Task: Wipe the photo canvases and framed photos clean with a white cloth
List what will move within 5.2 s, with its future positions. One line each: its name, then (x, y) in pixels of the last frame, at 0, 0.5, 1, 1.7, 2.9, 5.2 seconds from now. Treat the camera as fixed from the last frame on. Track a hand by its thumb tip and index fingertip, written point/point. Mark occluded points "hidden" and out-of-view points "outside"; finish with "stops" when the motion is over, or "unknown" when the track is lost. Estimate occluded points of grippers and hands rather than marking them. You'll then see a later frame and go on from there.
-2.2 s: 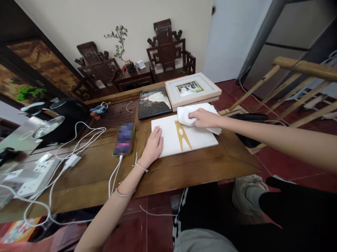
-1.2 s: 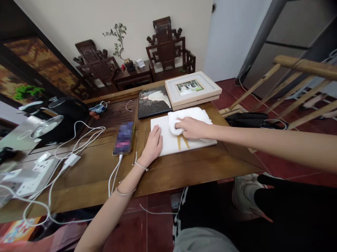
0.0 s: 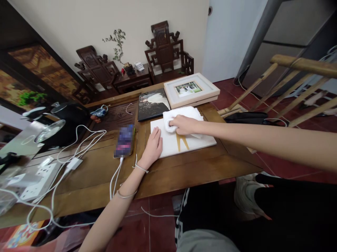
white cloth: (183, 120) (199, 144) (205, 116) (179, 135) (179, 135) (221, 122)
white canvas with couple portrait: (182, 137) (179, 132) (182, 134) (180, 130) (180, 129) (186, 129)
left hand: (162, 138)/(162, 130) (161, 138)/(162, 129) (161, 138)/(163, 129) (158, 137)/(160, 128) (160, 136)/(157, 129) (168, 154)/(171, 146)
right hand: (179, 128)/(172, 129) (202, 158)/(193, 166) (203, 123)/(198, 125) (187, 150)/(178, 156) (188, 146)/(182, 153) (199, 107)/(187, 115)

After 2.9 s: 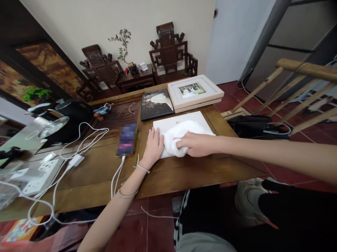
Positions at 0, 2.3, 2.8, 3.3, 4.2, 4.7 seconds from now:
white cloth: (184, 136) (235, 124) (215, 94) (208, 136) (205, 125) (205, 125)
white canvas with couple portrait: (182, 130) (191, 130) (173, 145) (160, 148) (158, 142) (155, 133)
dark wedding photo canvas: (157, 104) (157, 104) (157, 104) (157, 104) (155, 105) (149, 99)
left hand: (162, 136)/(159, 129) (171, 155)/(174, 147) (165, 172)/(166, 160) (158, 168)/(155, 158) (154, 158)/(150, 152) (153, 146)/(148, 140)
right hand: (191, 147)/(185, 154) (205, 109)/(192, 116) (218, 101)/(216, 101) (187, 122)/(194, 125) (161, 113)/(155, 110) (155, 103)/(151, 101)

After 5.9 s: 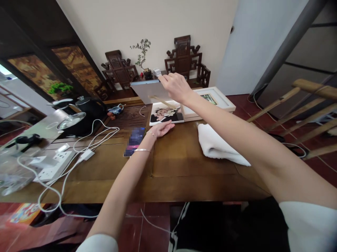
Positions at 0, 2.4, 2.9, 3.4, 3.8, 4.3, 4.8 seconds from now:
white cloth: (219, 146) (251, 122) (265, 124) (235, 134) (221, 139) (220, 140) (218, 141)
dark wedding photo canvas: (154, 90) hidden hidden (192, 149) stops
right hand: (166, 82)/(161, 80) (252, 93)/(259, 98) (245, 107)/(287, 104) unknown

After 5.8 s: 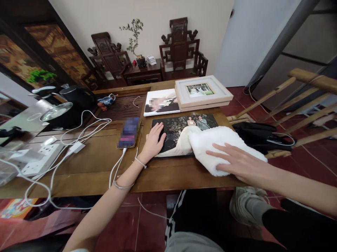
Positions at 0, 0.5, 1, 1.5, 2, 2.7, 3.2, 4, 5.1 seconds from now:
white cloth: (222, 148) (203, 118) (211, 122) (221, 145) (193, 115) (200, 145) (187, 113) (194, 145) (195, 142)
right hand: (236, 165)/(213, 168) (217, 127)/(204, 128) (222, 132)/(208, 134) (232, 161)/(211, 163) (193, 127)/(183, 126) (206, 161)/(193, 166) (187, 121)/(180, 122) (196, 163)/(182, 164) (195, 160)/(181, 161)

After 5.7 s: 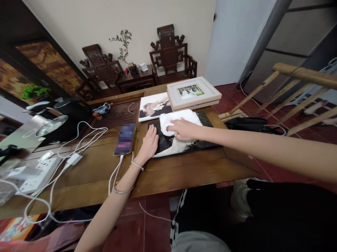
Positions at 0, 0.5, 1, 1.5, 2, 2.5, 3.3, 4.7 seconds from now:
white cloth: (179, 121) (173, 137) (201, 131) (177, 117) (192, 116) (207, 115) (201, 118) (198, 119)
left hand: (158, 134)/(158, 127) (148, 129)/(151, 122) (158, 135)/(160, 128) stops
right hand: (177, 132)/(169, 132) (174, 152)/(164, 156) (209, 144)/(201, 146) (169, 120)/(167, 120) unknown

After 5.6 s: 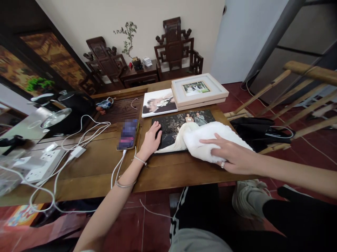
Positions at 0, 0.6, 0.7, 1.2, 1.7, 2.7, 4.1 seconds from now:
white cloth: (213, 141) (191, 114) (191, 113) (207, 141) (193, 125) (195, 144) (189, 143)
right hand: (220, 160)/(213, 162) (189, 121)/(189, 122) (187, 120)/(188, 121) (213, 160)/(204, 162) (196, 136)/(192, 138) (198, 165)/(187, 165) (190, 163)/(179, 161)

